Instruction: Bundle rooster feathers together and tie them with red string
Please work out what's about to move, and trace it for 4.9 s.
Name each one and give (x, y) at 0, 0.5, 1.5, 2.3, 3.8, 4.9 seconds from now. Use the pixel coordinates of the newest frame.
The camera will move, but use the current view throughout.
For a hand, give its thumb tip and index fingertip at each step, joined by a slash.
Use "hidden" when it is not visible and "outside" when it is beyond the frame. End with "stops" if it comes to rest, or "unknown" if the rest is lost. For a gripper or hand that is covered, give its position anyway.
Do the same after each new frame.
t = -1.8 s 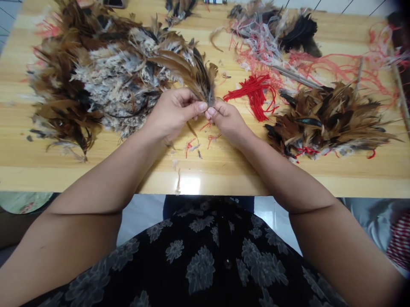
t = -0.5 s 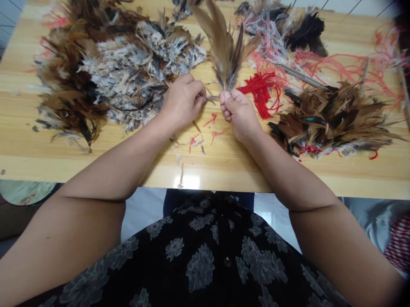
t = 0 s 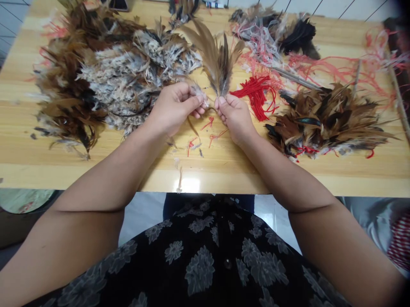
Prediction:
bunch of brown rooster feathers: (218, 61) (210, 70) (206, 75) hidden (208, 69) (204, 72)
slender brown feather: (204, 95) (204, 95) (204, 95) (204, 95) (186, 85) (193, 88)
left hand: (213, 96)/(197, 99) (213, 92)/(198, 100) (219, 100)/(203, 104) (202, 100)/(192, 94) (208, 101)/(190, 98) (212, 100)/(200, 97)
right hand: (209, 91)/(213, 108) (197, 95)/(206, 111) (196, 102)/(208, 116) unknown

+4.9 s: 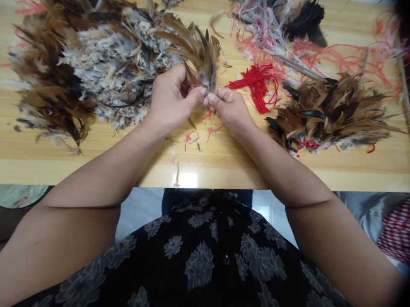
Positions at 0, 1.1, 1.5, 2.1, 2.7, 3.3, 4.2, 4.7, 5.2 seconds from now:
bunch of brown rooster feathers: (202, 58) (214, 49) (222, 43) (210, 56) (204, 60) (204, 56) (215, 53) (199, 68) (188, 60)
left hand: (211, 90)/(198, 87) (214, 99)/(210, 88) (207, 88)/(198, 87) (202, 96)/(195, 94) (194, 98)/(194, 95) (203, 94)/(192, 99) (210, 95)/(204, 101) (220, 93)/(203, 103) (207, 95)/(200, 93)
right hand: (198, 89)/(200, 104) (204, 84)/(214, 98) (213, 81)/(218, 94) (206, 83)/(211, 98) (196, 79)/(208, 102) (195, 80)/(206, 101) (206, 86)/(212, 100) (197, 99)/(202, 110) (189, 95)/(201, 109)

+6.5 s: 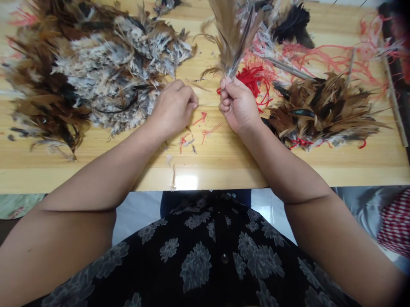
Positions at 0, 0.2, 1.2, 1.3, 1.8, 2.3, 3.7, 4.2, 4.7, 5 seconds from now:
bunch of brown rooster feathers: (231, 39) (233, 36) (240, 29) (240, 26) (235, 33) hidden (212, 46) (196, 59) (190, 55) (191, 60)
thin brown feather: (199, 86) (199, 86) (199, 86) (199, 86) (197, 88) (212, 85) hidden hidden hidden hidden
left hand: (205, 107)/(191, 107) (203, 103)/(189, 102) (202, 93)/(192, 84) (194, 93)/(194, 85) (197, 82)/(182, 77) (218, 75)/(198, 81) (213, 83)/(200, 89) (216, 87)/(198, 94) (217, 79)/(193, 92) (221, 87)/(200, 93)
right hand: (219, 77)/(223, 87) (217, 77)/(222, 87) (220, 70)/(228, 84) (219, 72)/(227, 83) (218, 65)/(224, 86) unknown

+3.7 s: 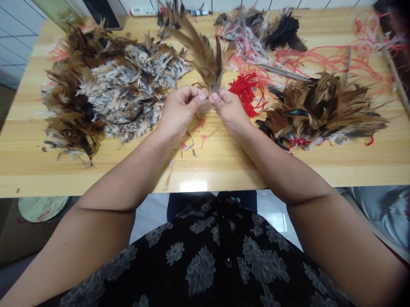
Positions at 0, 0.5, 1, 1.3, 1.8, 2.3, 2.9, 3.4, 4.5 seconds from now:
bunch of brown rooster feathers: (207, 60) (193, 72) (187, 70) (188, 73) (209, 60) (213, 59) (209, 60) (201, 69) (209, 63)
left hand: (210, 92)/(198, 98) (213, 95)/(197, 102) (212, 88)/(192, 101) (217, 95)/(198, 102) (175, 109)/(180, 109) (187, 114)/(187, 113) (194, 95)/(191, 93) (207, 97)/(191, 99) (198, 97)/(189, 95)
right hand: (199, 86)/(211, 103) (200, 101)/(206, 107) (185, 100)/(206, 109) (182, 100)/(204, 110) (206, 93)/(212, 103) (207, 91)/(213, 102) (203, 93)/(208, 106) (196, 97)/(205, 108) (201, 91)/(208, 104)

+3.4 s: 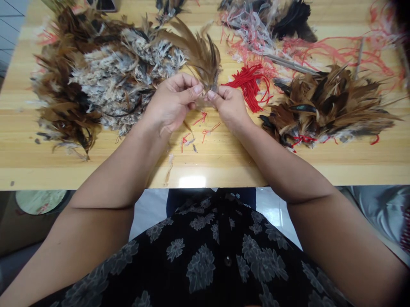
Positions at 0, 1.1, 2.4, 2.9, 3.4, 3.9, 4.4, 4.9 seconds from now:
bunch of brown rooster feathers: (203, 58) (213, 52) (204, 60) (199, 65) (214, 51) (198, 62) (212, 50) (212, 50)
left hand: (210, 89)/(192, 91) (199, 89)/(190, 87) (205, 95)/(202, 100) (204, 97)/(207, 101) (201, 83)/(191, 90) (212, 86)/(207, 98) (181, 112)/(179, 112) (183, 108)/(181, 108)
right hand: (197, 89)/(207, 102) (202, 83)/(210, 97) (196, 85)/(206, 102) (192, 96)/(208, 105) (208, 85)/(212, 97) unknown

